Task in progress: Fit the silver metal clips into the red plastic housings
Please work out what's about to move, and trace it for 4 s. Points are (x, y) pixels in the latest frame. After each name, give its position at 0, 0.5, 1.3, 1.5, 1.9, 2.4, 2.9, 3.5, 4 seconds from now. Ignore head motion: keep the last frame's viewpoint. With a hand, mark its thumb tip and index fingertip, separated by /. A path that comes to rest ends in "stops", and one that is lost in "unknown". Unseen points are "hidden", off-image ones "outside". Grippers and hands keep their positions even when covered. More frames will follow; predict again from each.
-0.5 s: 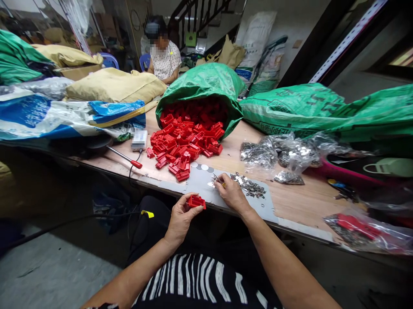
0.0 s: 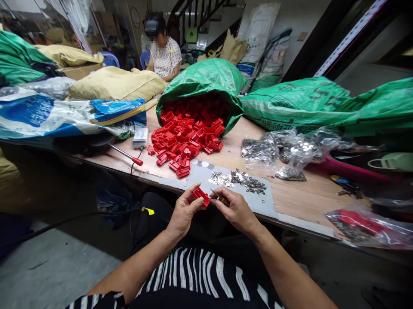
red plastic housing: (201, 198) (206, 199) (202, 190) (203, 190) (203, 190) (203, 190) (201, 194) (206, 204) (207, 206)
small metal hand tool: (221, 198) (220, 202) (213, 197) (213, 197) (212, 197) hidden hidden hidden hidden
left hand: (204, 198)/(200, 184) (207, 200)/(205, 186) (207, 196)/(209, 182) (207, 196)/(210, 183) (208, 196)/(210, 183) (207, 196)/(210, 184) (210, 199)/(207, 189) (201, 195)/(206, 198) (204, 198)/(203, 204)
right hand: (213, 199)/(211, 198) (214, 207)/(211, 202) (216, 197)/(211, 195) (215, 197)/(210, 195) (215, 197)/(209, 195) (214, 198)/(208, 197) (221, 198)/(215, 194) (214, 210)/(206, 198) (215, 203)/(205, 199)

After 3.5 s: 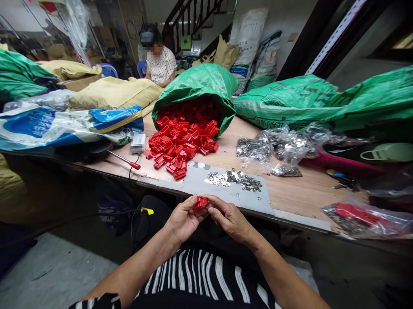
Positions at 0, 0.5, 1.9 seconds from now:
left hand: (197, 195)/(201, 197) (199, 197)/(198, 203) (191, 200)/(200, 206)
right hand: (208, 208)/(201, 197) (210, 202)/(201, 198) (200, 210)/(192, 206)

